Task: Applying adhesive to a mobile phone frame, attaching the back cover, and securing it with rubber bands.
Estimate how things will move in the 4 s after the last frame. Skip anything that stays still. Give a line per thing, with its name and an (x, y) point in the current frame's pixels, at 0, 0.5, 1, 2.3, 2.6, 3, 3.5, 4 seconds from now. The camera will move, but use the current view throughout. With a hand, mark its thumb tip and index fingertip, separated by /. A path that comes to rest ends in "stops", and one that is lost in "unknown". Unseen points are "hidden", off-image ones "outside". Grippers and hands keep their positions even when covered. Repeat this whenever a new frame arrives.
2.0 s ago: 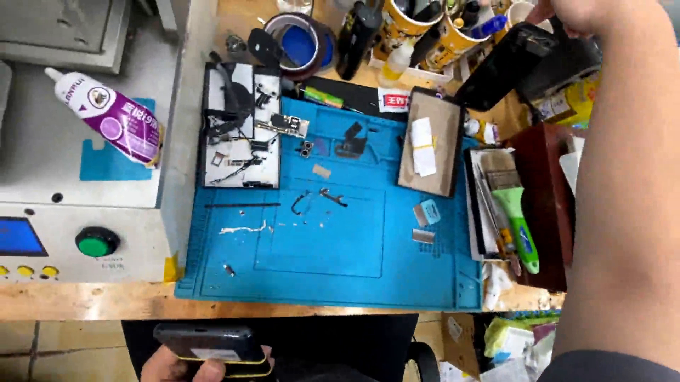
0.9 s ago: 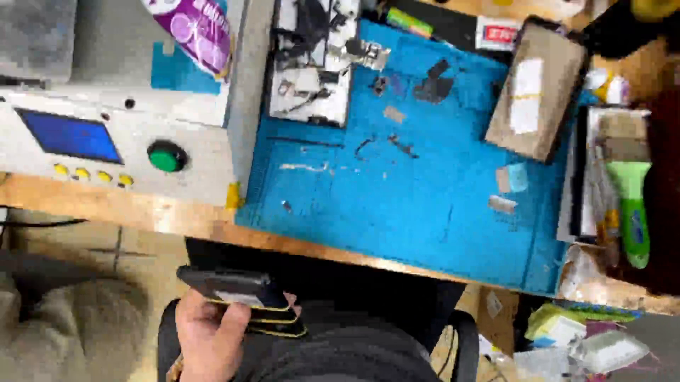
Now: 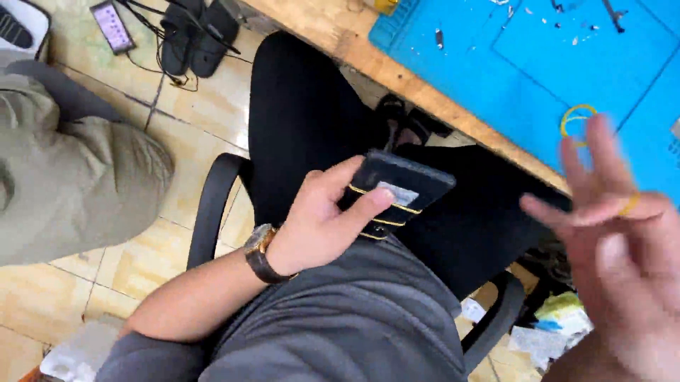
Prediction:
black smartphone: (395, 194) (410, 234) (467, 249) (414, 186) (411, 187) (418, 204) (427, 243) (442, 228)
yellow rubber band: (629, 205) (425, 256) (487, 253) (422, 171) (417, 171) (416, 206) (431, 235) (442, 236)
yellow rubber band: hidden hidden hidden hidden (657, 125) (619, 206) (531, 235) (497, 224)
left hand: (386, 190)/(386, 190) (394, 225)/(370, 228) (445, 232)/(455, 225) (408, 175)/(414, 118) (403, 175)/(408, 150) (414, 207)/(402, 194) (396, 214)/(420, 226) (438, 237)/(433, 221)
right hand: (605, 237)/(580, 221) (455, 324)/(460, 304) (438, 287)/(462, 204) (662, 133)/(648, 124) (666, 139)/(653, 128) (639, 194)/(620, 202) (546, 233)/(552, 231) (520, 226)/(508, 219)

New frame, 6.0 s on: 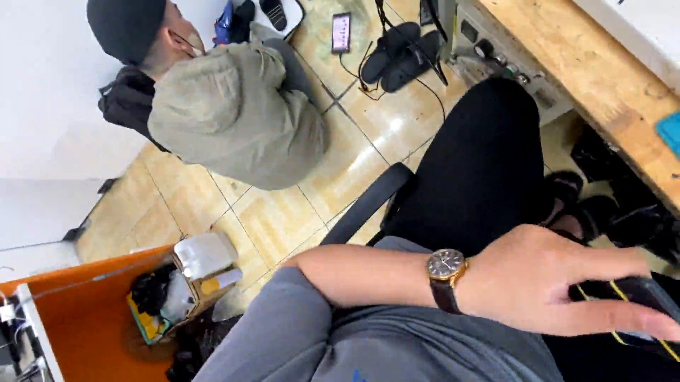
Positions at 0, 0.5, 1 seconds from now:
black smartphone: (632, 310) (576, 274) (631, 323)
left hand: (641, 325)/(635, 292) (573, 271)/(572, 260) (563, 292)/(569, 262)

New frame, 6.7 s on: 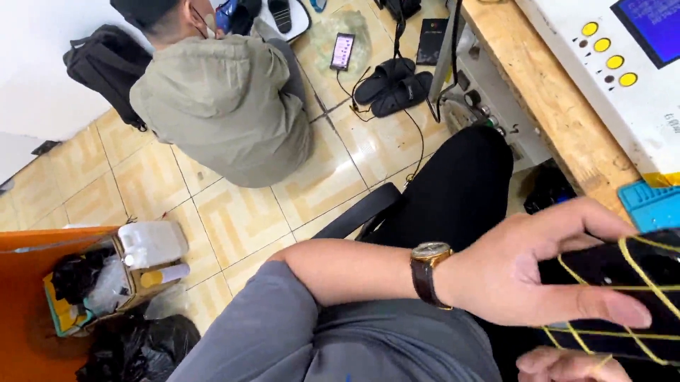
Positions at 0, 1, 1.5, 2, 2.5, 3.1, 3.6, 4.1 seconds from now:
black smartphone: (622, 295) outside outside (653, 380) (616, 347) (616, 348) (639, 370) (653, 376)
left hand: (618, 315)/(636, 251) outside outside (662, 332)/(647, 339) (597, 292)/(644, 352) (595, 285)/(646, 343) (625, 306)/(672, 364) (638, 323)/(649, 322)
right hand: outside/(547, 371) outside outside outside outside/(543, 381) outside outside outside

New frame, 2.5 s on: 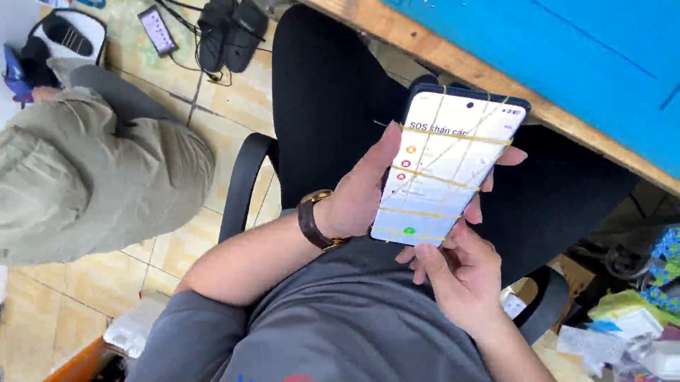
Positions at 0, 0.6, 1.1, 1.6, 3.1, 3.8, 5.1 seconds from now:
black smartphone: (441, 168) (413, 178) (440, 184) (492, 168) (648, 87) (642, 138) (597, 188)
folded white paper bundle with rubber band: hidden hidden hidden hidden outside outside (597, 240)
left hand: (393, 130)/(470, 153) (364, 130)/(433, 154) (391, 133)/(466, 157) (446, 130)/(473, 117) outside outside (620, 232)/(648, 197)
right hand: (423, 245)/(417, 238) (408, 262)/(417, 278) (430, 265)/(434, 276) (459, 260)/(455, 242) outside outside (613, 263)/(614, 268)

